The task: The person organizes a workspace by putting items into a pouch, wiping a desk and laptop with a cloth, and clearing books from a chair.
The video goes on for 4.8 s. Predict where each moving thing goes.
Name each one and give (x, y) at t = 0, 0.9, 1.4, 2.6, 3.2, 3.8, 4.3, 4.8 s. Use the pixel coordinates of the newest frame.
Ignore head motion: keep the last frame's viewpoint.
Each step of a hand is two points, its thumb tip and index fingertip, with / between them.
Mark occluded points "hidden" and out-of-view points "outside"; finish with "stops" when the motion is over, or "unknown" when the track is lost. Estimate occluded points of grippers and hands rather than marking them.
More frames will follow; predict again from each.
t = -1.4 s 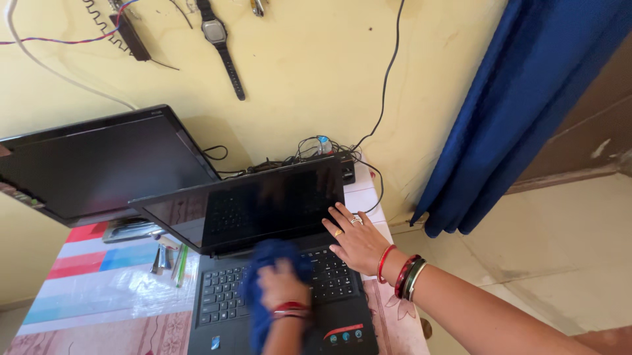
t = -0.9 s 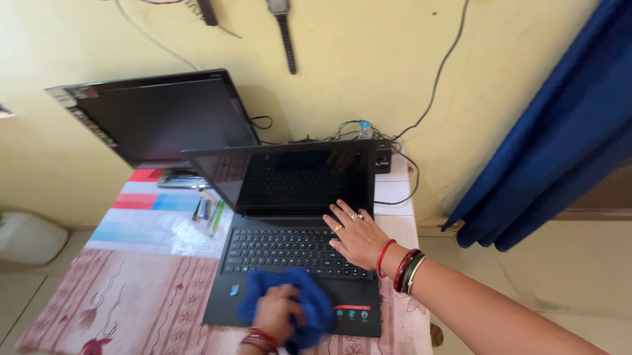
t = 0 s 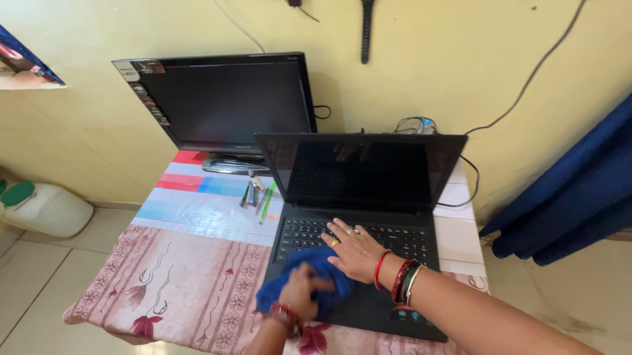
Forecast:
blue cloth: (304, 282) (224, 290) stops
black laptop with printed lid: (357, 222) (357, 222) (357, 222) (342, 250) (342, 249) (351, 248) stops
left hand: (308, 300)/(329, 289) (247, 287)/(226, 268) (238, 276)/(231, 272) (262, 254)/(256, 255) (293, 295)/(283, 304) (240, 307)/(238, 305) outside outside
right hand: (330, 260)/(325, 234) (293, 274)/(288, 250) (281, 222)/(267, 181) (329, 269)/(322, 262) (336, 307)/(336, 306) (298, 321)/(301, 311) outside outside

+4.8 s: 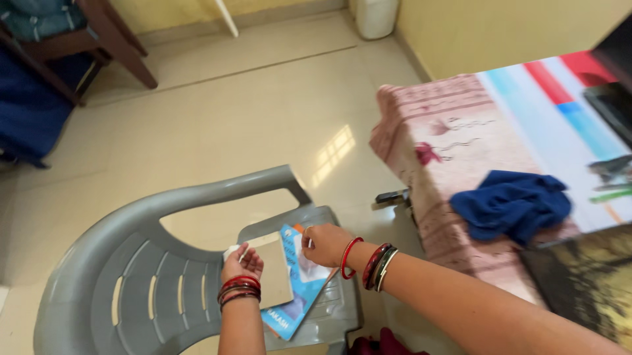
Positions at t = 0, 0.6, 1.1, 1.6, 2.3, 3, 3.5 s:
folded white paper bundle: (231, 252) (231, 252) (239, 267) (273, 238) (301, 243) (338, 215) (584, 246)
beige cardboard-backed notepad: (271, 271) (271, 271) (271, 271) (271, 271) (270, 271) (291, 233) (458, 174)
left hand: (240, 248)/(246, 244) (250, 296)/(241, 296) (252, 296)/(231, 299) (281, 279)/(264, 271) (278, 275)/(250, 282) (290, 225)/(279, 221) (451, 142)/(446, 134)
right hand: (306, 252)/(308, 249) (292, 271)/(297, 267) (295, 276)/(299, 271) (274, 270)/(280, 268) (295, 264)/(303, 256) (323, 220)/(331, 215) (541, 223)/(561, 226)

